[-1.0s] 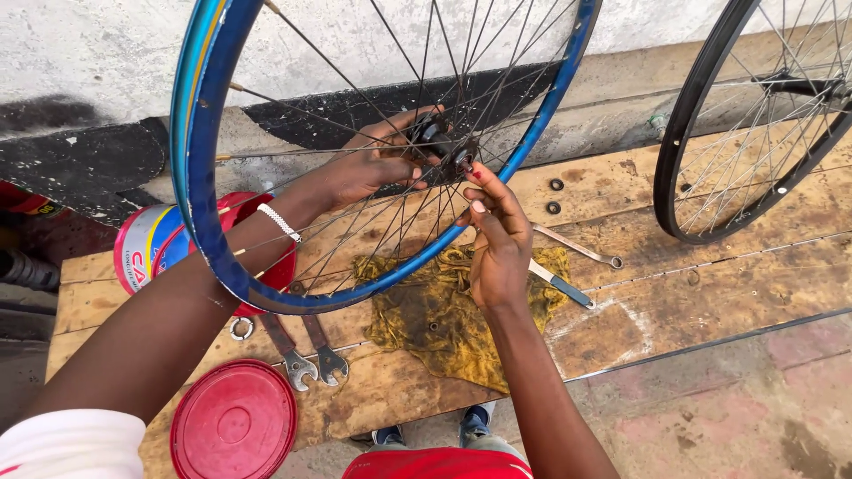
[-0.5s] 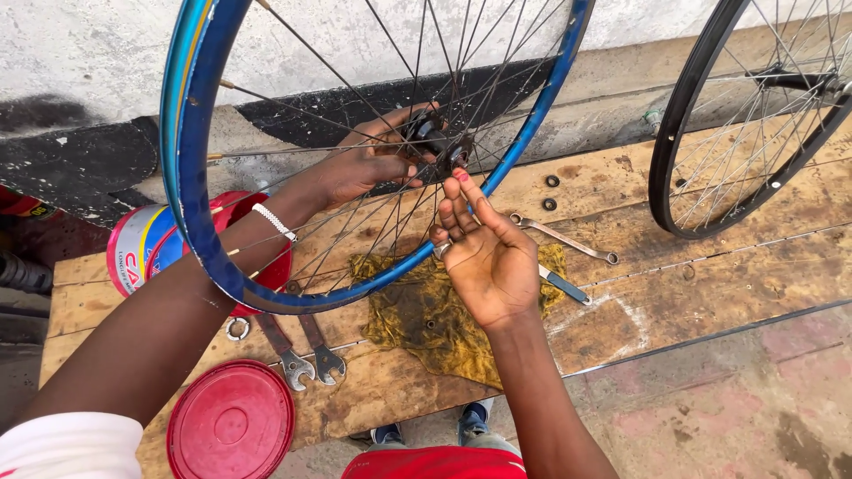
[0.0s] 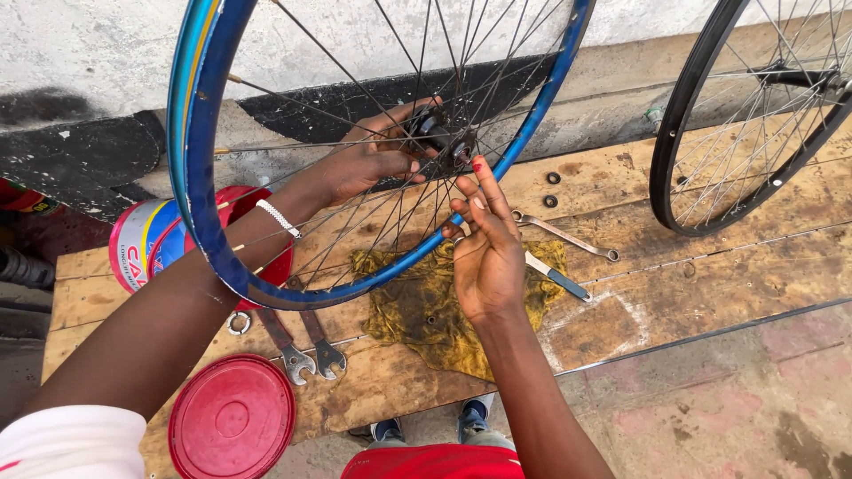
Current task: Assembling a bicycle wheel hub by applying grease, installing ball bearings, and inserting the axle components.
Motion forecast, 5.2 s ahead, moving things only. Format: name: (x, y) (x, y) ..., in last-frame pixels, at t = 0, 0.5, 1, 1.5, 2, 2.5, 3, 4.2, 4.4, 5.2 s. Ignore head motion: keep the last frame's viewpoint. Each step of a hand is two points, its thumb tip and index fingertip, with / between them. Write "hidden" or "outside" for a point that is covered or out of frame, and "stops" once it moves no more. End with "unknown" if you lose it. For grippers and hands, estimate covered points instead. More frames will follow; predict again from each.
small dark cone nut: (430, 319) (430, 319) (430, 319) (430, 319) (430, 319) (431, 309) (464, 160) (457, 150) (451, 153) (444, 147)
left hand: (423, 168)/(436, 101) (425, 168)/(437, 101) (422, 168)/(436, 99) (423, 164)/(437, 99) (420, 161)/(434, 99) (417, 161)/(427, 87) (418, 161)/(426, 89) (416, 162)/(428, 96) (414, 163)/(427, 94) (40, 76)/(46, 55)
right hand: (475, 202)/(480, 163) (452, 205)/(479, 159) (481, 233)/(482, 213) (476, 258)/(485, 259) (485, 248)/(483, 242) (433, 313)/(434, 306) (465, 175)/(482, 157) (480, 149)/(460, 201) (472, 152)/(462, 188) (460, 148)/(445, 195)

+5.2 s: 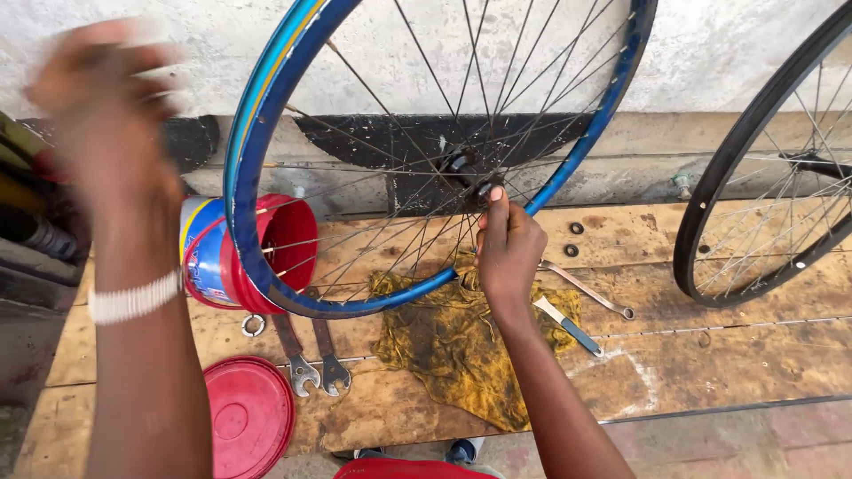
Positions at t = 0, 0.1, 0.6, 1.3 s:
small dark cone nut: (489, 192) (481, 187) (473, 195) (472, 184)
left hand: (142, 82)/(149, 64) (57, 181)/(117, 202) (439, 174)/(414, 156) (453, 142)/(437, 150)
right hand: (498, 192)/(476, 233) (493, 191)/(471, 230) (485, 200)/(459, 234) (481, 183)/(462, 220)

